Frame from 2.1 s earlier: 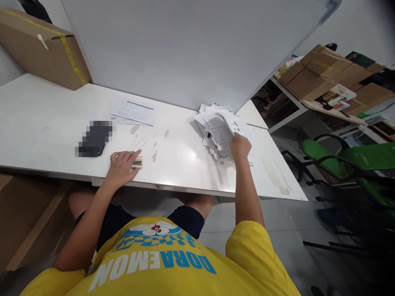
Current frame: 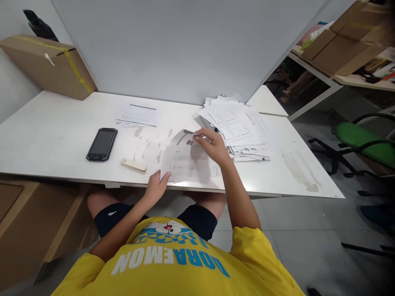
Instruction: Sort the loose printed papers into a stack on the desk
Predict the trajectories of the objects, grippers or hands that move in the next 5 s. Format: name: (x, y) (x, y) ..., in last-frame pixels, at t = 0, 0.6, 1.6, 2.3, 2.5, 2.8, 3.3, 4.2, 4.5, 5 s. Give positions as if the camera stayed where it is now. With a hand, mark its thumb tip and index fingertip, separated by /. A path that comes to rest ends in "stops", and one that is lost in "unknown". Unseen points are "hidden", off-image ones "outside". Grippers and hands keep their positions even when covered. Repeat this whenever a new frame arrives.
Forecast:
paper packet with bordered certificate: (187, 158) (206, 137) (181, 160) (189, 155) (191, 153) (188, 158) (187, 154) (183, 166) (178, 189) (168, 188)
left hand: (169, 172)/(170, 168) (165, 165)/(165, 163) (166, 164)/(167, 162) (167, 162)/(164, 158) (167, 164)/(165, 160) (167, 163)/(161, 155) (168, 164)/(162, 157) (165, 170)/(162, 162) (139, 177)/(143, 164) (140, 174)/(149, 163)
right hand: (195, 136)/(194, 139) (239, 123)/(237, 119) (206, 147)/(203, 142) (211, 159)/(209, 155) (217, 160)/(212, 152) (214, 161)/(214, 156) (211, 156)/(212, 151) (207, 170)/(206, 169) (202, 194)/(201, 189) (193, 193)/(191, 189)

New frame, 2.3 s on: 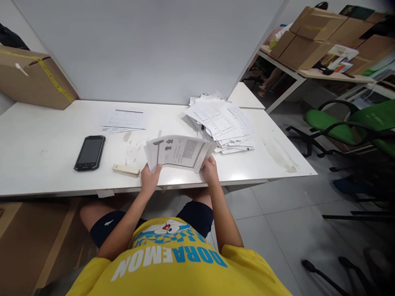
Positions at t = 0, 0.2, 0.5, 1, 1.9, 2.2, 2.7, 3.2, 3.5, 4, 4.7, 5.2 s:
paper packet with bordered certificate: (180, 153) (181, 151) (179, 156) (177, 152) (175, 163) (174, 187) (164, 187) (166, 186) (188, 162) (126, 121) stops
paper packet with printed grids: (219, 120) (219, 120) (219, 120) (219, 120) (219, 120) (219, 120) (219, 120) (219, 120) (219, 120) (219, 120) (219, 120) (223, 113)
left hand: (159, 163)/(157, 159) (160, 165)/(158, 162) (159, 164)/(153, 157) (161, 165)/(155, 159) (158, 171)/(154, 163) (133, 181)/(135, 168) (134, 179)/(141, 166) (136, 179)/(145, 169) (135, 181)/(141, 168) (132, 182)/(135, 168) (132, 178)/(131, 167) (132, 177)/(131, 167)
right hand: (201, 155)/(199, 151) (206, 155)/(201, 149) (204, 157)/(204, 152) (201, 152)/(201, 147) (198, 166)/(198, 165) (197, 189)/(196, 185) (188, 189)/(186, 186) (187, 188)/(187, 187) (206, 166)/(212, 168) (142, 121)/(143, 118) (209, 128)/(221, 122) (232, 127)/(230, 129)

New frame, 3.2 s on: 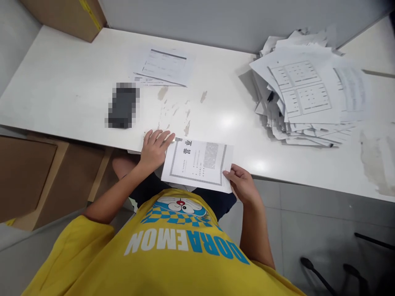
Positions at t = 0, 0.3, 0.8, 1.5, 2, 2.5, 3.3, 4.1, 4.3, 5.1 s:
paper packet with bordered certificate: (198, 163) (243, 143) (158, 60) stops
paper packet with printed grids: (301, 86) (301, 86) (301, 86) (301, 86) (327, 69) (314, 79) (196, 146) (155, 135) (162, 138) (169, 154)
loose form sheets with dark stripe: hidden hidden hidden hidden hidden hidden (247, 128) (243, 158) (249, 154) outside
cream stapler: hidden hidden (159, 140) (158, 137) (159, 140) (149, 139) stops
left hand: (164, 145)/(174, 136) (162, 147)/(170, 133) (159, 147)/(165, 133) (159, 142)/(159, 130) (159, 142)/(159, 130) (205, 163)/(207, 143) (190, 152)/(186, 142) (151, 149)/(139, 134) (158, 152)/(146, 136) (167, 164)/(159, 153)
right hand: (221, 170)/(219, 167) (260, 152)/(267, 156) (180, 67)/(181, 62) (278, 95)/(305, 87) (327, 99)/(315, 101) (303, 123)/(288, 123) (249, 144)/(260, 132) (261, 174)/(280, 171) (281, 168)/(303, 149) outside

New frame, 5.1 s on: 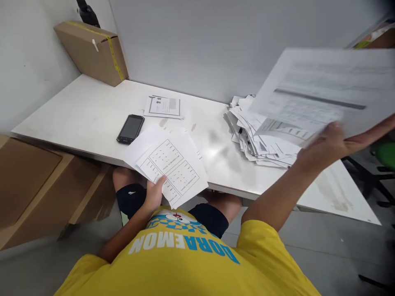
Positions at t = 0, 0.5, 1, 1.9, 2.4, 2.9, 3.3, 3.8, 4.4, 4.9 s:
paper packet with printed grids: (168, 166) (170, 165) (181, 161) (214, 128) (219, 110) (212, 134) (211, 130) (207, 133) (192, 149) (192, 152)
loose form sheets with dark stripe: (321, 95) (282, 125) (273, 125) stops
left hand: (165, 174)/(158, 167) (168, 175)/(162, 168) (178, 169)/(175, 160) (197, 133)/(194, 125) (203, 126)/(197, 112) (206, 129)/(203, 120) (206, 144)/(203, 134) (187, 140)/(183, 126) (174, 165)/(163, 141) (160, 167)/(154, 140)
right hand: (333, 123)/outside (284, 138)/(308, 135) (203, 158)/(202, 151) (219, 152)/(220, 147) (227, 143)/(221, 133) (226, 143)/(220, 133) (230, 145)/(224, 135) (226, 149)/(222, 142) (211, 165)/(212, 152) (210, 164)/(209, 152)

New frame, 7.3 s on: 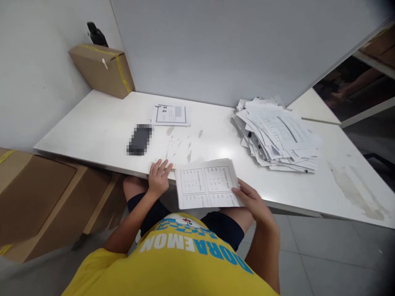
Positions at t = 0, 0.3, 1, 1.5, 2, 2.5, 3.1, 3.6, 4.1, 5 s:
paper packet with printed grids: (207, 184) (207, 119) (170, 115) (171, 110) stops
loose form sheets with dark stripe: (283, 130) (283, 130) (283, 130) (283, 130) (286, 123) (282, 121) (200, 168) (191, 172) (192, 174) (197, 175)
sheets with dense printed text: hidden hidden hidden hidden hidden hidden (295, 124) (295, 124) (285, 124) (288, 130)
cream stapler: (167, 168) (167, 168) (162, 171) (181, 166) stops
left hand: (166, 174)/(172, 165) (170, 175)/(171, 164) (166, 172)/(169, 164) (167, 167)/(167, 158) (166, 166)/(166, 157) (168, 167)/(167, 158) (209, 187)/(203, 173) (186, 177)/(179, 166) (186, 178)/(180, 169) (190, 179)/(184, 170)
right hand: (234, 187)/(231, 178) (226, 133)/(225, 125) (187, 121)/(192, 114) (267, 140)/(275, 133) (271, 132)/(280, 127) (285, 135)/(282, 125) (209, 193)/(204, 181) (279, 142)/(283, 135) (285, 137)/(279, 136) (294, 137)/(286, 140)

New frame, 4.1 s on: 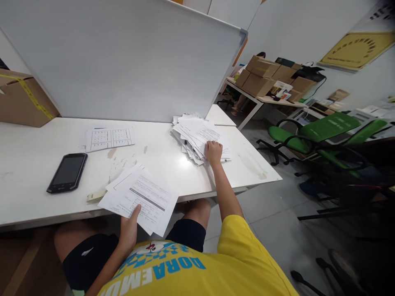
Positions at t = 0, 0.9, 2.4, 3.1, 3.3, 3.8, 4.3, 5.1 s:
loose form sheets with dark stripe: (142, 197) (147, 197) (145, 175) hidden hidden hidden hidden hidden
sheets with dense printed text: (204, 135) (205, 139) (169, 171) (178, 170) (177, 171) (167, 168) (170, 174) (167, 170)
left hand: (138, 204)/(131, 196) (143, 204)/(136, 196) (167, 184)/(167, 176) (154, 181)/(149, 172) (156, 181)/(149, 173) (151, 179)/(143, 173) (148, 180)/(142, 176) (148, 177)/(143, 173)
right hand: (208, 144)/(206, 144) (211, 143)/(209, 146) (189, 176)/(190, 171) (198, 172)/(200, 168) (192, 174)/(195, 168) (188, 173)/(190, 171) (190, 177)/(190, 174) (184, 178)/(184, 171)

